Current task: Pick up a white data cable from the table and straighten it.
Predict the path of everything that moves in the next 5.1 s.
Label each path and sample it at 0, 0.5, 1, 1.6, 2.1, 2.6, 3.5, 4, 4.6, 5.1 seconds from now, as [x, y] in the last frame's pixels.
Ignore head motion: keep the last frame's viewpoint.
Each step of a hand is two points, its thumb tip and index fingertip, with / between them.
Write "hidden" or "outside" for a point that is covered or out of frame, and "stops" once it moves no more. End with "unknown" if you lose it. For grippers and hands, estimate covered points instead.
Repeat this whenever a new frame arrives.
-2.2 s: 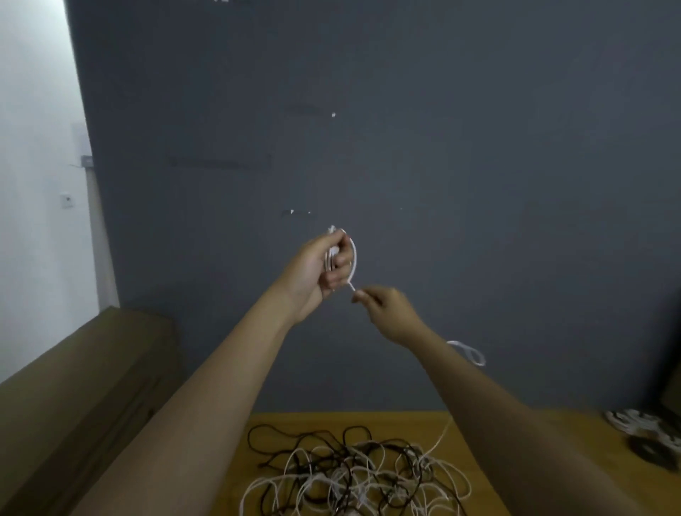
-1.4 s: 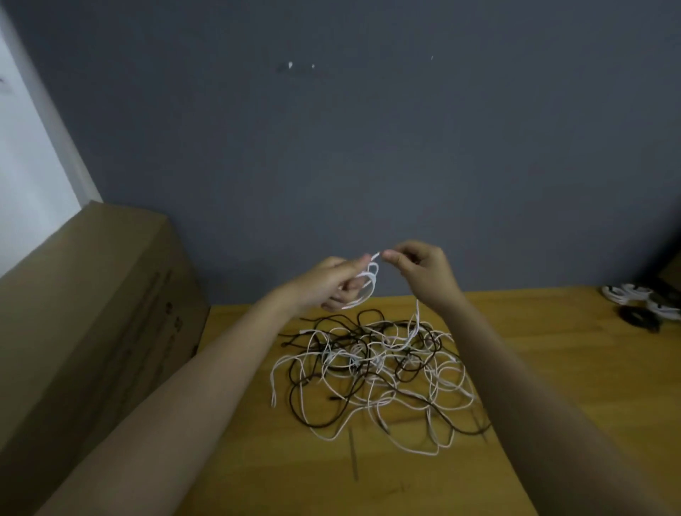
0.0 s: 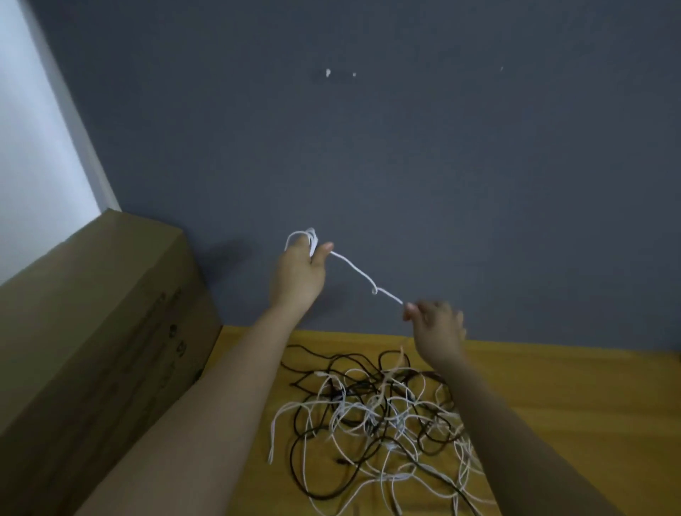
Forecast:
white data cable: [312, 243] [358, 36] outside [412, 81] [353, 140] [326, 175] [374, 125] [369, 162] [337, 279] [368, 384]
left hand: [324, 240]/[312, 257] [378, 24]/[365, 61] outside/[385, 16] [438, 60]/[422, 104] [372, 132]/[367, 163] [339, 165]/[331, 197] [383, 87]/[368, 126] [360, 109]/[358, 135] [364, 293]/[341, 303] [363, 354]/[359, 405]
right hand: [410, 303]/[405, 321] [448, 138]/[432, 129] [498, 26]/[465, 43] [448, 146]/[425, 136] [409, 173]/[393, 193] [435, 171]/[432, 176] [495, 125]/[472, 141] [399, 193]/[390, 231] [368, 353]/[363, 372] [385, 371]/[379, 367]

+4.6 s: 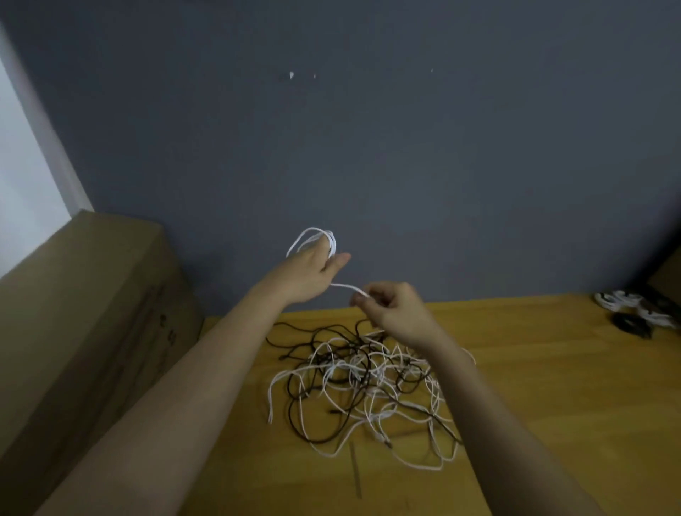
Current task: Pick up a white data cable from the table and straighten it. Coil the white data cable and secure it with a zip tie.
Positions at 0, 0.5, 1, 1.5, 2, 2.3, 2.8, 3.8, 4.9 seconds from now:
white data cable: [322, 241] [356, 317] [316, 313] [350, 375] [344, 363] [327, 359] [318, 373] [341, 402] [628, 439]
left hand: [345, 252]/[326, 263] [352, 289]/[353, 328] [333, 311]/[334, 329] [349, 362]/[338, 394] [339, 335]/[340, 371] [329, 347]/[337, 358] [333, 384]/[323, 393] [337, 356]/[345, 399] [622, 413]/[628, 436]
right hand: [354, 295]/[352, 309] [367, 309]/[362, 307] [325, 371]/[317, 386] [366, 374]/[364, 372] [366, 370]/[357, 383] [342, 393]/[332, 402] [331, 415]/[332, 419] [353, 370]/[347, 379] [638, 423]/[631, 440]

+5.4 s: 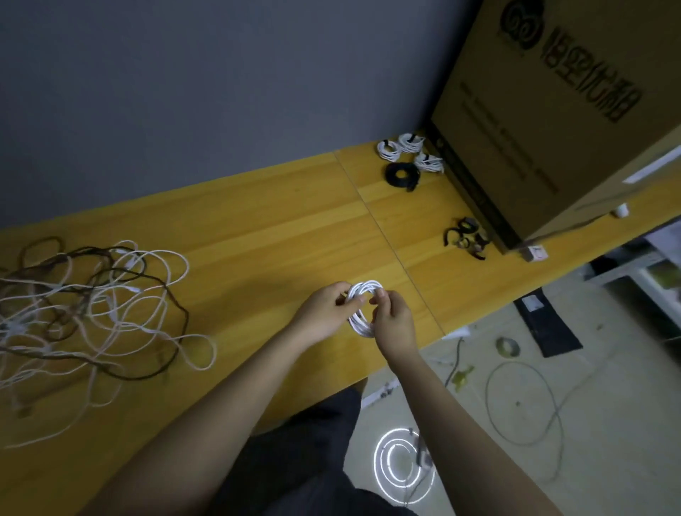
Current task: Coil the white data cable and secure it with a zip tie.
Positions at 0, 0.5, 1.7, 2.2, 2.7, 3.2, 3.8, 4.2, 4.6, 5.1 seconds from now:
white data cable: [365, 309] [471, 258] [477, 226] [433, 193] [412, 190] [416, 182] [419, 179] [416, 178] [410, 180] [416, 183]
black cable tie strap: hidden hidden [448, 224] [412, 208] [390, 177] [398, 166] [409, 162] [413, 163] [409, 165] [415, 158]
left hand: [365, 294]/[359, 304] [456, 245]/[458, 256] [457, 226]/[446, 230] [417, 211]/[413, 216] [393, 183]/[399, 178] [390, 154]/[396, 162] [403, 148]/[403, 150] [408, 153]/[408, 146] [403, 152]/[406, 146] [408, 151]/[417, 148]
right hand: [381, 289]/[370, 304] [480, 241]/[473, 250] [479, 209]/[473, 220] [435, 172]/[427, 188] [413, 166]/[406, 185] [415, 158]/[410, 177] [415, 155]/[401, 158] [420, 152]/[408, 137] [415, 174]/[413, 170] [432, 158]/[420, 162]

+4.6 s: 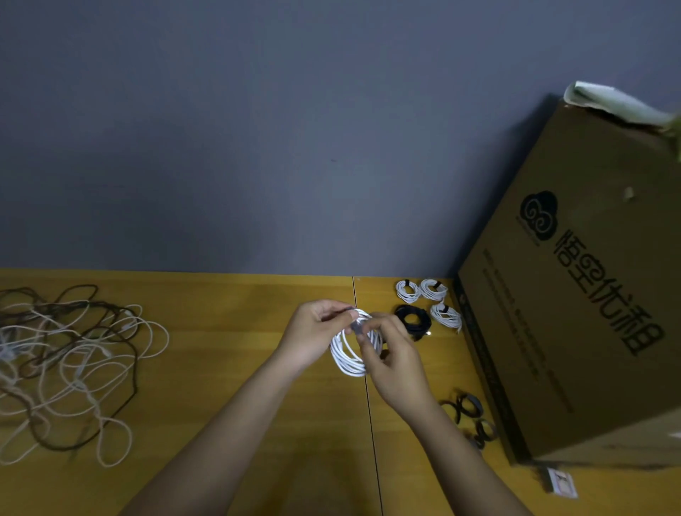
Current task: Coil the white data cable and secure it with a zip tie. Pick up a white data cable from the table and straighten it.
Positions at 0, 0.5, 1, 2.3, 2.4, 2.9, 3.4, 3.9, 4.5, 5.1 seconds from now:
white data cable: [354, 344] [354, 350] [358, 340] [369, 328] [369, 334] [394, 357] [432, 346] [454, 350] stops
black cable tie strap: [358, 328] [360, 323] [364, 309] [383, 307] [382, 309] [397, 333] [432, 322] [444, 324] [456, 326] hidden
left hand: [356, 312]/[358, 308] [362, 312]/[368, 313] [360, 310]/[366, 303] [372, 311]/[386, 300] [374, 313]/[386, 303] [399, 348]/[397, 335] [429, 329]/[427, 326] [453, 330]/[451, 327] [437, 334]/[432, 337] [134, 370]/[122, 366]
right hand: [363, 338]/[358, 334] [371, 330]/[362, 330] [379, 320]/[370, 320] [386, 318]/[380, 303] [384, 326]/[381, 305] [408, 340]/[406, 321] [448, 344]/[447, 341] [465, 369]/[459, 355] [463, 367]/[459, 352] [242, 368]/[234, 353]

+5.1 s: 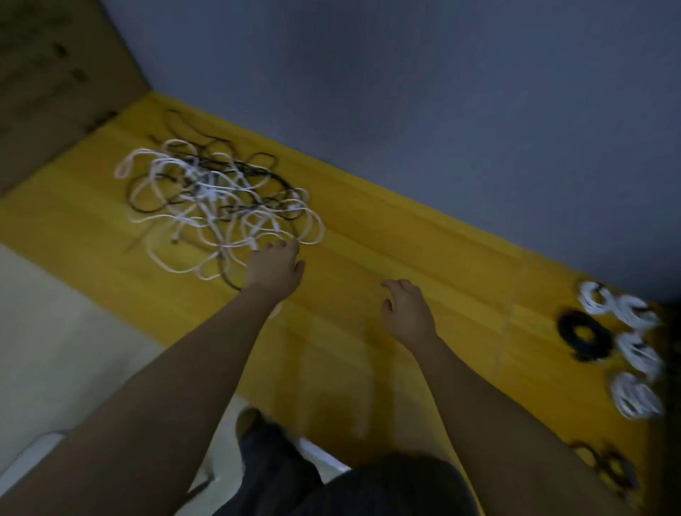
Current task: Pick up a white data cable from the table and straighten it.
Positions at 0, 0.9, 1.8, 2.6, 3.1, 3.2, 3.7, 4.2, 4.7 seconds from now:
white data cable: hidden [241, 249] [209, 232] [262, 137] outside outside outside hidden outside
left hand: [303, 258]/[294, 248] [228, 263]/[235, 234] [207, 222]/[222, 224] [263, 137]/[265, 148] outside outside outside unknown
right hand: [388, 299]/[383, 280] [252, 262]/[252, 257] [252, 232]/[270, 211] [260, 187]/[296, 161] [244, 5]/[226, 8] outside outside unknown

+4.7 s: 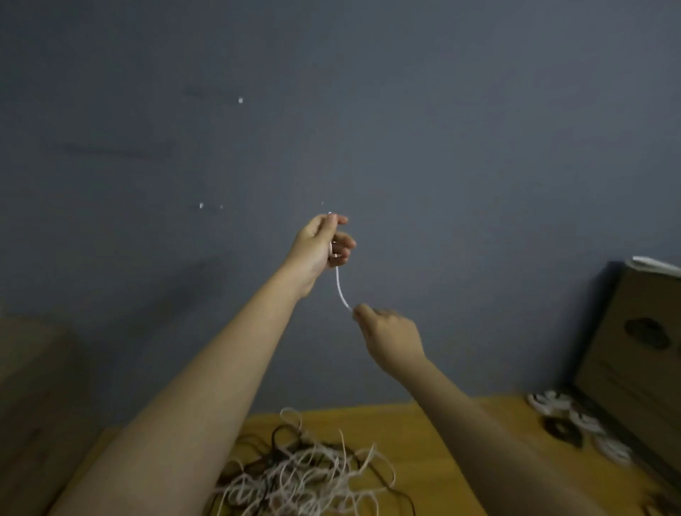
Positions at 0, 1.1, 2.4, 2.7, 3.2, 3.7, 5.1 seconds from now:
white data cable: [338, 277] [317, 481] [350, 180] [314, 255] [322, 356] [302, 296] [313, 398]
left hand: [331, 216]/[346, 223] [291, 447]/[292, 471] [361, 178]/[357, 185] [331, 272]/[324, 270] [313, 345]/[299, 372] [309, 292]/[311, 299] [315, 399]/[297, 416]
right hand: [362, 317]/[362, 314] [321, 510]/outside [355, 272]/[342, 280] [334, 324]/[325, 331] [353, 346]/[356, 345] [313, 369]/[300, 379] [329, 413]/[331, 414]

